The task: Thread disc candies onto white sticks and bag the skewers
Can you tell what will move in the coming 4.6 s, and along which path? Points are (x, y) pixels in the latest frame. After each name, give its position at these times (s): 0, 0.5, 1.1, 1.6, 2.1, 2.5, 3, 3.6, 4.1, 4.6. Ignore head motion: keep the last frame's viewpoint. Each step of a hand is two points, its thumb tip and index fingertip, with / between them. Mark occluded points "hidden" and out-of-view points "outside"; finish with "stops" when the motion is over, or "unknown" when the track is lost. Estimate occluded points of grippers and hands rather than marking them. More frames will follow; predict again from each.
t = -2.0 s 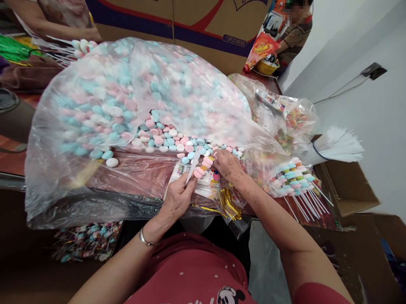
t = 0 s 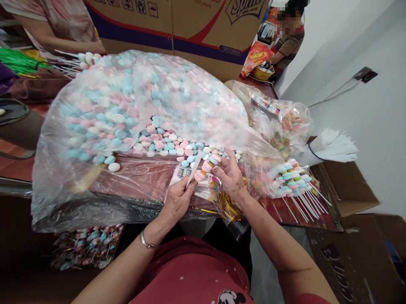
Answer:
candy skewer on white stick: (208, 166) (213, 172) (294, 173) (290, 167) (290, 167) (290, 167) hidden hidden hidden hidden
bunch of white sticks: (194, 170) (191, 176) (190, 175) (184, 171) (186, 172) (178, 170) (170, 170) (174, 170) (190, 171) (192, 172)
candy skewer on white stick: hidden hidden hidden hidden hidden hidden hidden (187, 167) (200, 171) (201, 172)
left hand: (196, 181)/(197, 190) (197, 185)/(198, 185) (197, 181)/(197, 181) (194, 178)/(195, 179) (196, 177)/(193, 185) (190, 180)/(191, 185) (183, 178)/(183, 186) (186, 179)/(185, 189) (192, 184)/(189, 197) (193, 184)/(188, 198)
right hand: (212, 168)/(218, 147) (208, 174)/(213, 164) (297, 174)/(297, 168) (262, 170)/(255, 163) (208, 162)/(205, 161) (219, 163)/(212, 162) (193, 163)/(190, 164) (194, 165)/(190, 166) (213, 157)/(217, 155) (211, 158)/(215, 155)

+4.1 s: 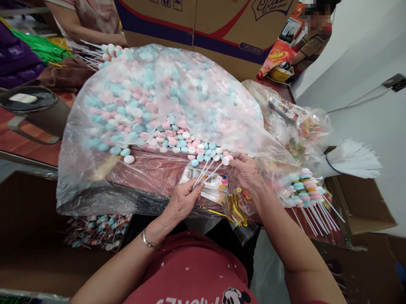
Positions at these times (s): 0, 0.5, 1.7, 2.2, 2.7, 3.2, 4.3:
bunch of white sticks: (202, 172) (204, 173) (201, 173) (198, 174) (198, 174) (200, 174) (214, 182)
candy skewer on white stick: (212, 173) (213, 174) (209, 174) (207, 176) (207, 176) (209, 176) (219, 184)
pink and white disc candy pair: (227, 159) (226, 161) (209, 173) (206, 176) (207, 176) (208, 176) (217, 185)
left hand: (203, 185)/(199, 197) (204, 185)/(198, 198) (201, 186)/(202, 192) (200, 186)/(202, 190) (199, 187)/(201, 191) (200, 187)/(200, 194) (207, 192)/(208, 199)
right hand: (227, 161)/(230, 158) (225, 162)/(228, 158) (212, 177)/(205, 169) (243, 175)/(236, 171) (247, 189)/(244, 192) (240, 192)/(236, 195) (228, 182)/(224, 179)

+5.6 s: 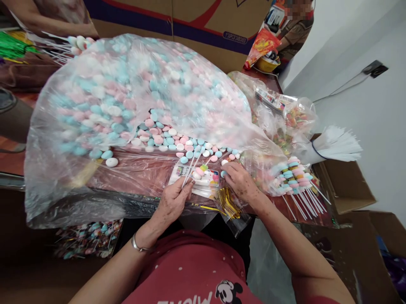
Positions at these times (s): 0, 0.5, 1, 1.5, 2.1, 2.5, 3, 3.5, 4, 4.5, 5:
bunch of white sticks: (190, 171) (190, 170) (190, 171) (190, 171) (193, 172) (199, 175) (198, 174) (200, 173) (198, 172) stops
candy skewer on white stick: (199, 172) (199, 173) (200, 172) (199, 172) (202, 174) (207, 176) (208, 173) (208, 174) (206, 175) (206, 174) (201, 178)
blue disc candy pair: hidden hidden hidden (229, 179) (227, 177) (223, 160) (216, 162) (218, 162) (214, 163) (209, 167) (208, 168)
left hand: (192, 184)/(189, 196) (191, 184)/(190, 194) (191, 185)/(191, 193) (191, 185)/(190, 194) (193, 186)/(193, 194) (195, 186)/(197, 194) (195, 186)/(199, 190) (195, 186)/(198, 191) (194, 186)/(198, 191) (194, 186)/(197, 192) (193, 187)/(193, 193)
right hand: (224, 174)/(219, 174) (233, 162)/(229, 161) (236, 176)/(231, 177) (238, 175)/(237, 174) (232, 180)/(228, 182) (224, 161)/(229, 159) (216, 165)/(221, 163) (220, 164)/(217, 158) (216, 165)/(210, 159) (212, 171)/(203, 160) (206, 179)/(195, 168)

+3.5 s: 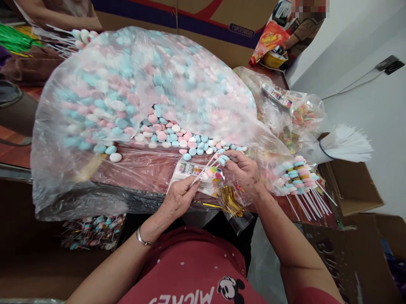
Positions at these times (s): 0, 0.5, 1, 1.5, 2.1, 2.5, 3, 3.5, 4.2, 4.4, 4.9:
bunch of white sticks: (203, 171) (201, 169) (202, 168) (201, 167) (197, 167) (197, 168) (204, 179) (206, 178) (191, 167) stops
candy skewer on white stick: (212, 171) (209, 172) (209, 171) (204, 176) (205, 171) (205, 171) (213, 180) (215, 177) (202, 167) stops
pink and white disc candy pair: hidden hidden hidden hidden (201, 175) (201, 176) (208, 183) (209, 182) (197, 174) stops
blue disc candy pair: (223, 160) (218, 161) (213, 165) (211, 166) (209, 166) (209, 166) (218, 176) (218, 176) (205, 165) stops
orange ring candy: hidden hidden hidden hidden hidden (247, 180) (242, 173) (224, 172) (209, 159) stops
left hand: (198, 184)/(201, 188) (197, 183)/(201, 189) (197, 184)/(200, 189) (197, 185)/(196, 191) (195, 184)/(192, 194) (195, 184)/(192, 194) (200, 189)/(195, 200) (200, 188)/(199, 197) (193, 181)/(192, 191) stops
right hand: (224, 162)/(221, 156) (220, 162)/(214, 156) (216, 168)/(207, 157) (210, 177)/(199, 165) (248, 184)/(242, 182) (248, 183)/(245, 178) (243, 175)/(243, 171) (226, 175)/(224, 170) (229, 161)/(226, 164) (227, 162)/(223, 164) (221, 159)/(214, 158)

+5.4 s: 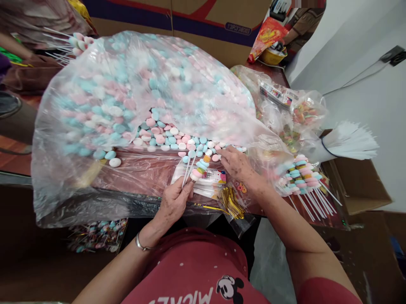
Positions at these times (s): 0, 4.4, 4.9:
left hand: (192, 183)/(191, 194) (192, 182)/(200, 186) (191, 181)/(189, 194)
right hand: (222, 157)/(216, 153) (213, 159)/(212, 164) (221, 158)/(220, 156)

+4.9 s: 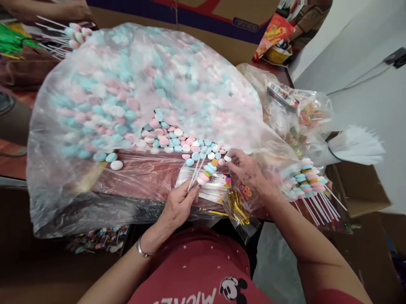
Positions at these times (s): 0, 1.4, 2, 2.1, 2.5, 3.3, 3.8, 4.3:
bunch of white sticks: (196, 171) (207, 174) (203, 175) (202, 175) (200, 173) (205, 174) (195, 170) (191, 172)
candy skewer on white stick: (208, 171) (216, 175) (214, 173) (213, 173) (210, 174) (220, 173) (312, 170) (304, 173)
pink and white disc candy pair: (202, 178) (209, 182) (207, 181) (207, 181) (204, 180) (216, 185) hidden hidden
blue disc candy pair: (210, 168) (218, 173) (215, 173) (215, 173) (211, 174) (224, 175) hidden hidden
orange ring candy: (214, 163) (223, 168) (219, 169) (219, 170) hidden hidden hidden hidden
left hand: (197, 187)/(195, 199) (204, 189)/(200, 201) (202, 189)/(199, 199) (201, 188)/(199, 199) (200, 187)/(199, 196) (211, 189)/(205, 202) (206, 185)/(203, 186) (202, 181)/(201, 185)
right hand: (226, 162)/(225, 159) (229, 162)/(231, 158) (223, 166)/(219, 162) (223, 167)/(217, 163) (219, 173)/(210, 165) (219, 181)/(218, 165) (315, 178)/(310, 164) (324, 174)/(319, 173)

